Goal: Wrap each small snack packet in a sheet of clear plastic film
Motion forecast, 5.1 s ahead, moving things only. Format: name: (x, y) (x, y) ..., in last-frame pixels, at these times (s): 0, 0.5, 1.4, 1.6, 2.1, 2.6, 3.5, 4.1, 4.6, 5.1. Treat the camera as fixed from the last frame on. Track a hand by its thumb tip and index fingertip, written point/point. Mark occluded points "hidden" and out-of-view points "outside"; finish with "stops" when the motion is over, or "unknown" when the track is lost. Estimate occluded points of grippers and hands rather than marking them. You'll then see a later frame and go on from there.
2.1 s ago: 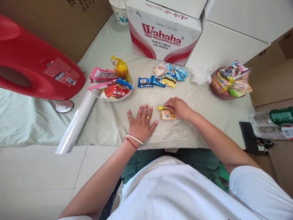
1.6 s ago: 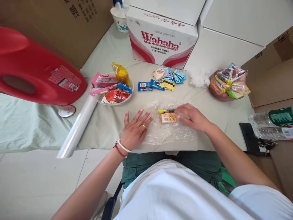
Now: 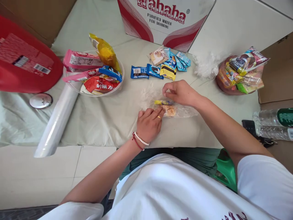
thin yellow snack packet: (163, 103) (165, 104) (168, 103) (167, 103) hidden hidden (164, 105) (211, 116) (258, 65) (255, 72)
orange cracker packet: (168, 111) (163, 110) (170, 112) (170, 112) (163, 108) (164, 106) (171, 109) (225, 122) (252, 70) (251, 73)
clear plastic film sheet: (168, 107) (165, 109) (171, 111) (170, 110) (162, 105) (164, 104) (168, 107) (219, 119) (254, 68) (253, 73)
left hand: (161, 117)/(166, 109) (134, 101)/(131, 98) (170, 120)/(171, 110) (165, 120)/(171, 110) (160, 119)/(167, 113) (163, 109)/(165, 107) (162, 119)/(154, 100) (189, 132)/(186, 122) (148, 136)/(151, 130) unknown
right hand: (165, 95)/(162, 95) (165, 118)/(155, 114) (183, 120)/(181, 112) (185, 117)/(186, 114) (167, 106)/(167, 105) (169, 104)/(166, 104) (178, 116)/(170, 107) (243, 119)/(232, 111) (275, 62)/(267, 65) (277, 51)/(263, 66)

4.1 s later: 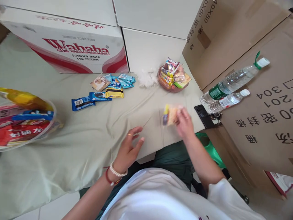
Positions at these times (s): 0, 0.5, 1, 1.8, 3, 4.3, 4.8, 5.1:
thin yellow snack packet: (166, 115) (185, 65) (185, 69) hidden hidden hidden hidden hidden
orange cracker packet: (173, 115) (183, 70) (183, 72) hidden hidden hidden hidden hidden
clear plastic film sheet: (171, 115) (183, 68) (184, 71) hidden hidden hidden hidden hidden
reddish bowl of wrapped snacks: (174, 76) (174, 76) (174, 76) (173, 79) (170, 76) (189, 69) (187, 62) (185, 60)
left hand: (142, 138)/(141, 130) (110, 162)/(110, 154) unknown
right hand: (178, 108)/(174, 104) (191, 61)/(188, 64) (187, 54)/(186, 66) (178, 67)/(175, 69) (157, 89)/(155, 85) (193, 82)/(194, 81) (191, 74)/(192, 70) (189, 71)/(186, 70)

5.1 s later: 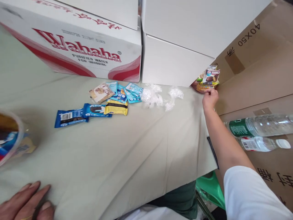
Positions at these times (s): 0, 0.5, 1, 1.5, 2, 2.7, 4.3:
clear plastic film sheet: hidden (174, 108) (151, 161) (143, 167) (140, 168) (147, 157) (123, 167)
right hand: (208, 93)/(204, 91) (177, 108)/(179, 109) (157, 174)/(156, 168) (167, 165)/(165, 158) (157, 173)/(159, 166) (169, 168)/(161, 166) (193, 94)/(187, 99)

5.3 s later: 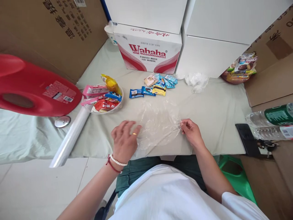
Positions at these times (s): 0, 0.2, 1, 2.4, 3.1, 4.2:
clear plastic film sheet: (158, 124) (161, 126) (167, 128) stops
blue cookie packet: (148, 91) (148, 91) (148, 91) (141, 86) (168, 113) (164, 124)
dark blue cookie packet with barcode: (136, 94) (136, 94) (136, 94) (136, 94) (168, 116) (163, 128)
left hand: (134, 133)/(139, 126) (149, 127)/(152, 119) unknown
right hand: (180, 123)/(180, 124) (183, 123)/(184, 124) (202, 127)/(202, 129) (142, 92)/(141, 83) (167, 119)/(164, 109) (166, 130)/(162, 120)

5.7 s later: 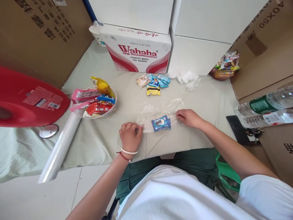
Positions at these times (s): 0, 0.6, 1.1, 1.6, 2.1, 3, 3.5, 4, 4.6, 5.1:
clear plastic film sheet: (160, 116) (163, 120) (166, 123) (166, 123) (152, 122) (177, 119) (210, 80) (201, 78) stops
blue cookie packet: (160, 122) (160, 122) (157, 124) (160, 122) (152, 121) (176, 120) (210, 80) (201, 78) stops
dark blue cookie packet with barcode: (162, 126) (162, 126) (157, 126) (161, 125) (166, 122) (178, 117) (210, 82) hidden hidden hidden
clear plastic film sheet: hidden hidden hidden hidden hidden hidden (189, 81) (186, 91) (179, 113) (186, 117)
left hand: (141, 126)/(140, 131) (145, 122)/(141, 122) (145, 122)/(144, 121) (161, 131)/(161, 120) (158, 135)/(161, 126) (176, 120)/(173, 117) (133, 137)/(134, 133) (135, 138)/(137, 135) (155, 110)/(166, 119) (160, 115)/(155, 116)
right hand: (179, 117)/(177, 119) (157, 110)/(156, 110) (159, 133)/(154, 131) (178, 124)/(181, 115) (157, 119)/(155, 120) (181, 119)/(179, 113) (210, 74)/(209, 75) unknown

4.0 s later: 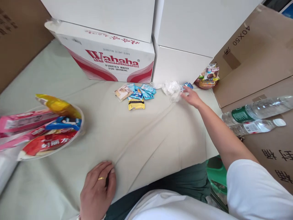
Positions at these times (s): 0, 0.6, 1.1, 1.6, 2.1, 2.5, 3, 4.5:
clear plastic film sheet: (173, 102) (167, 132) (175, 134) (157, 130) (163, 135) (161, 142) (144, 157) (144, 157)
left hand: (113, 171)/(116, 167) (136, 136)/(152, 140) (144, 139)/(139, 138) (140, 133)/(139, 134) (164, 144)/(158, 147) (149, 141)/(151, 149) (127, 153)/(128, 150) (140, 154)/(131, 136)

